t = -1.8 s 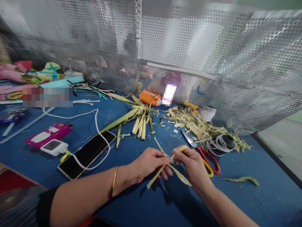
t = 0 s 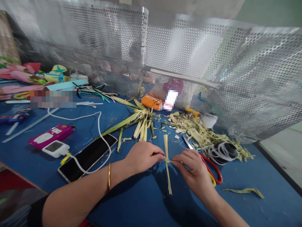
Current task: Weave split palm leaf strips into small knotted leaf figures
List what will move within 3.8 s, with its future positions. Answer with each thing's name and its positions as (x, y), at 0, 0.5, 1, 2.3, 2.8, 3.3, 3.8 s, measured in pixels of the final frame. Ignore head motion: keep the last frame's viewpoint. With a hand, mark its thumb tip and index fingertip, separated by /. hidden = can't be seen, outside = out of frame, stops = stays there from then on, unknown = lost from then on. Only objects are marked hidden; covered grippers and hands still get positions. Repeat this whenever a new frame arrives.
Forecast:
crossed, knotted pale palm leaf strips: (167, 161) (166, 162) (166, 174) (169, 164) (169, 162) (164, 157) (169, 162)
left hand: (168, 158)/(166, 161) (171, 157)/(171, 165) (173, 170)/(164, 183) (173, 167)/(176, 163) (172, 164)/(173, 160) (167, 156)/(167, 152) (169, 165)/(175, 163)
right hand: (173, 160)/(172, 165) (176, 160)/(174, 164) (178, 158)/(178, 164) (168, 177)/(161, 173) (172, 159)/(172, 164) (176, 170)/(166, 164) (176, 162)/(172, 168)

